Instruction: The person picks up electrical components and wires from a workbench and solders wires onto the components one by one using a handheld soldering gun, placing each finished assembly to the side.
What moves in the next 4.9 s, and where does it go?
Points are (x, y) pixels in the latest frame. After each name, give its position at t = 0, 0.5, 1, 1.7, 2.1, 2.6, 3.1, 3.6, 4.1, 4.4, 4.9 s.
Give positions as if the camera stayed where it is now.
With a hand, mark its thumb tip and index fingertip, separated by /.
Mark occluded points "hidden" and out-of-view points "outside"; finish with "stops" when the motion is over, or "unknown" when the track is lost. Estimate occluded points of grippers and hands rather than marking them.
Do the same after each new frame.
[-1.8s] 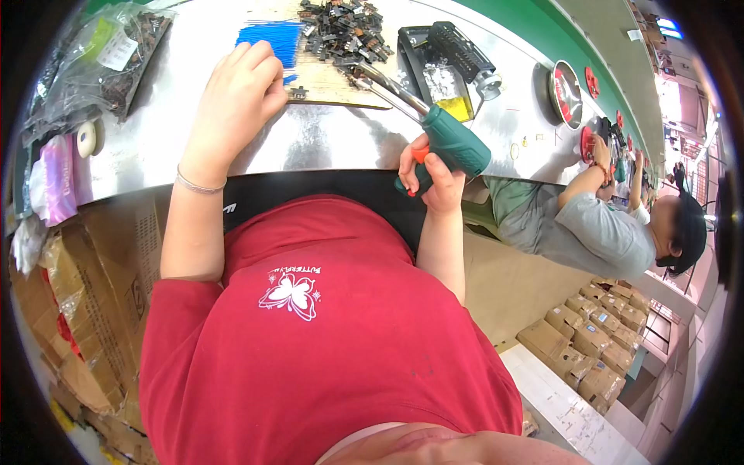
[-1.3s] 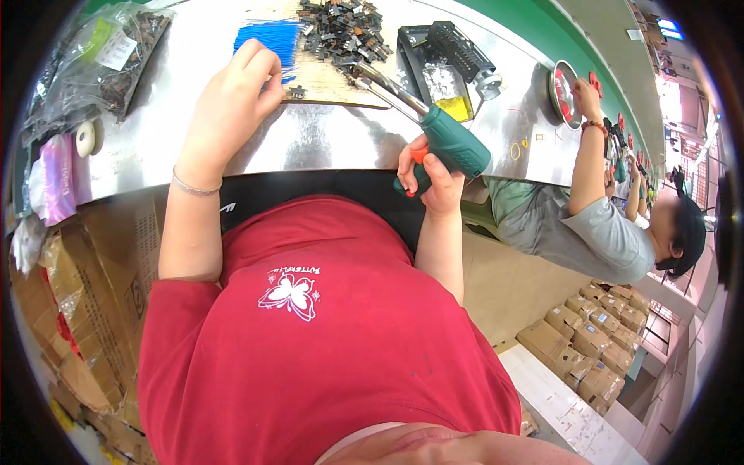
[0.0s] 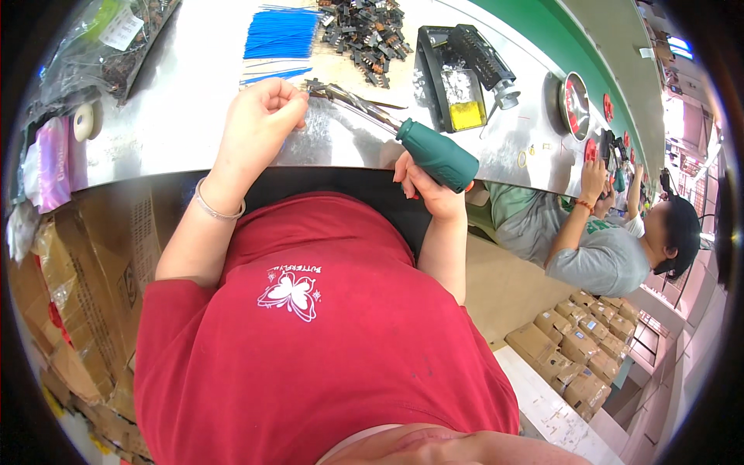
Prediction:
green soldering gun: (424, 146) (430, 148) (419, 149) (429, 142) (435, 141) (471, 130) stops
small black switch: (313, 85) (313, 85) (313, 85) (313, 85) (310, 85) (211, 77) stops
pair of thin blue wires: (301, 95) (304, 94) (304, 93) (305, 93) (305, 93) (199, 94) stops
right hand: (404, 166)/(404, 146) (408, 168)/(406, 140) (402, 165)/(397, 139) (411, 163)/(405, 139) (417, 162)/(411, 144) (462, 150)/(442, 143) stops

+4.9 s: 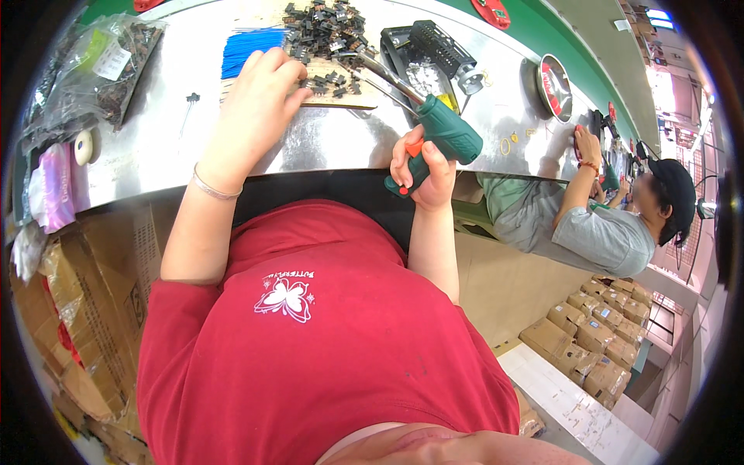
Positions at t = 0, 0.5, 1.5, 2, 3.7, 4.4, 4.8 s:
green soldering gun: (439, 122) (437, 122) (436, 123) (435, 123) (431, 126) (415, 135) (415, 133)
small black switch: (305, 84) (295, 85) (287, 99) stops
pair of thin blue wires: hidden hidden hidden hidden (269, 84) (277, 112) (277, 111)
left hand: (303, 88)/(300, 74) (290, 88)/(288, 81) (287, 104)/(287, 89) (260, 89)/(258, 80) (268, 92)/(267, 84) (277, 124)/(274, 127) (276, 123)/(275, 116)
right hand: (432, 145)/(412, 138) (431, 145)/(412, 138) (428, 146)/(407, 138) (426, 146)/(408, 139) (420, 151)/(404, 139) (398, 162)/(388, 147) (401, 159)/(390, 146)

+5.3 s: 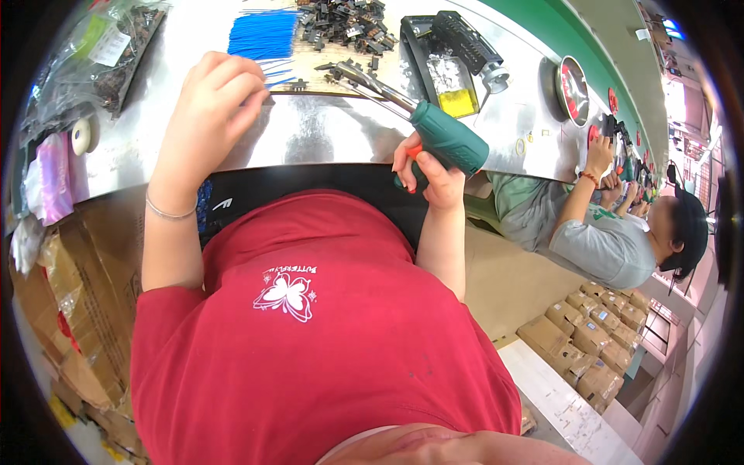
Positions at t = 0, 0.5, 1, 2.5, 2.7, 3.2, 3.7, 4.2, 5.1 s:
green soldering gun: (436, 130) (436, 129) (432, 136) (418, 141) (417, 141) (415, 139) (421, 140) (433, 138) (451, 135)
small black switch: (299, 84) (299, 84) (299, 84) (299, 84) (299, 84) (299, 84) (299, 84) (299, 85) (204, 83)
pair of thin blue wires: (287, 98) (289, 97) (291, 97) (295, 96) (295, 96) (295, 95) (295, 95) (296, 95) (192, 107)
left hand: (255, 93)/(253, 86) (258, 92)/(258, 85) (289, 111)/(290, 121) (293, 104)/(289, 118) (294, 102)/(288, 117) (293, 99)/(289, 116) (293, 99)/(289, 116) (294, 100)/(292, 113) (190, 98)/(183, 98)
right hand: (421, 156)/(407, 142) (421, 157)/(407, 142) (418, 159)/(406, 150) (399, 165)/(394, 137) (397, 164)/(393, 139) (396, 162)/(392, 139) (401, 161)/(394, 136) (417, 161)/(403, 146) (438, 159)/(420, 141)

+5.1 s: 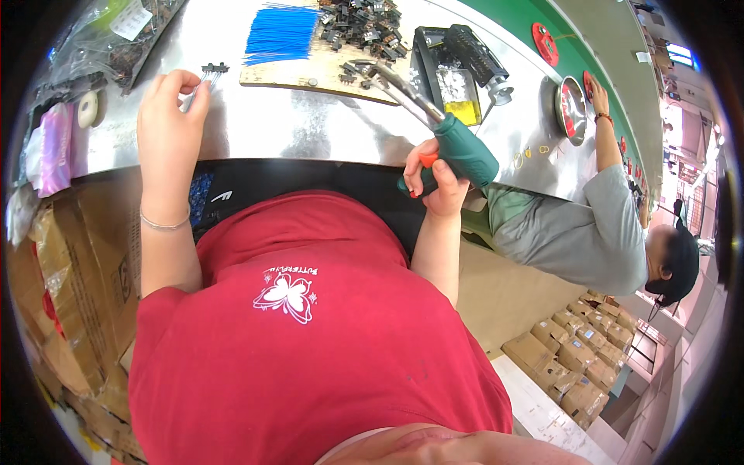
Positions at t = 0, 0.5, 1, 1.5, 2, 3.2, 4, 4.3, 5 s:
small black switch: hidden (349, 79) (311, 81) stops
left hand: (205, 82)/(198, 81) (345, 86)/(349, 75) (310, 82)/(310, 72) (282, 59)/(284, 47) (285, 55)/(286, 49) (292, 47)/(286, 43) (286, 51)/(283, 47) (289, 51)/(286, 47) (288, 80)/(288, 90)

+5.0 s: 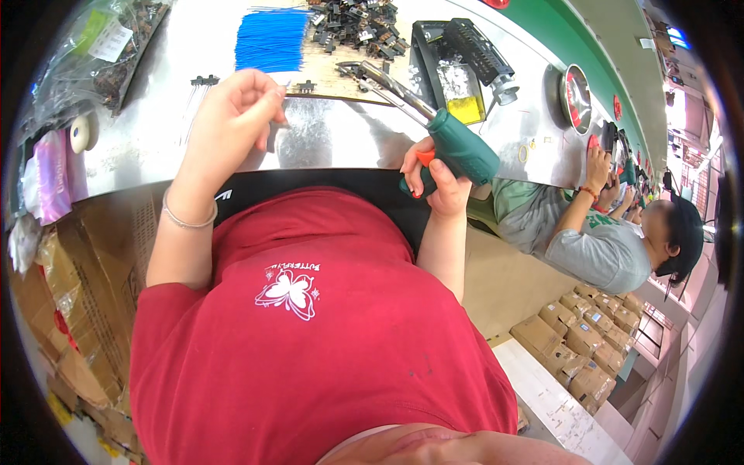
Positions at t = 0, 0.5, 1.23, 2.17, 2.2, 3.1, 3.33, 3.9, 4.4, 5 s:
green soldering gun: (451, 138) (429, 144) (426, 142) (422, 143) (422, 143) (431, 137) (433, 136) (437, 135) (438, 135) (453, 133)
small black switch: (306, 86) (306, 86) (306, 86) (306, 86) (306, 86) (305, 86) (304, 86) (304, 85) (304, 86) (205, 79)
pair of thin blue wires: (285, 86) (298, 95) (299, 97) (298, 98) (298, 98) (296, 98) (296, 101) (286, 128) (287, 125) (193, 97)
left hand: (281, 89)/(281, 100) (297, 101)/(293, 113) (297, 103)/(296, 113) (297, 99)/(294, 110) (297, 99)/(294, 110) (296, 96)/(294, 107) (293, 92)/(292, 102) (299, 93)/(298, 100) (298, 96)/(299, 103) (207, 90)/(195, 88)
right hand: (436, 162)/(419, 147) (411, 167)/(404, 146) (406, 165)/(402, 137) (405, 164)/(399, 133) (404, 164)/(399, 133) (415, 159)/(406, 145) (417, 158)/(407, 151) (421, 157)/(410, 148) (422, 158)/(411, 151) (437, 159)/(424, 146)

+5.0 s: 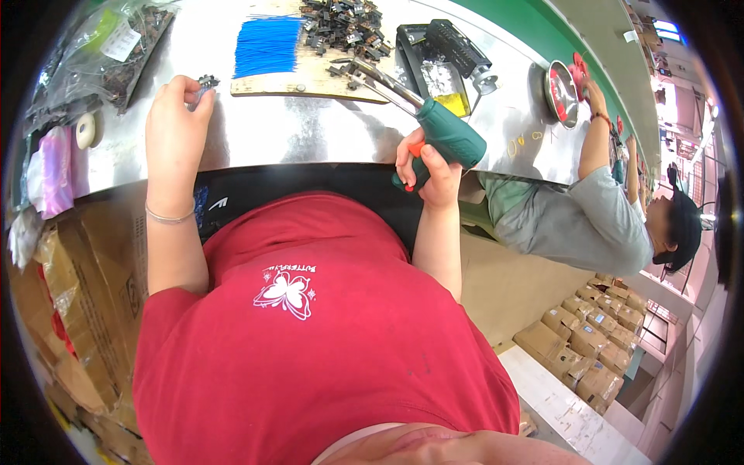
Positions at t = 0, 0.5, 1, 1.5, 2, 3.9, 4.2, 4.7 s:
green soldering gun: (439, 126) (444, 125) (443, 125) (442, 125) (441, 126) (413, 138) stops
small black switch: hidden hidden (320, 76) (300, 86) stops
left hand: (209, 91)/(198, 89) (336, 101)/(341, 73) (318, 79)/(313, 68) (300, 88)/(301, 77) (272, 68)/(275, 56) (294, 107)/(291, 115) stops

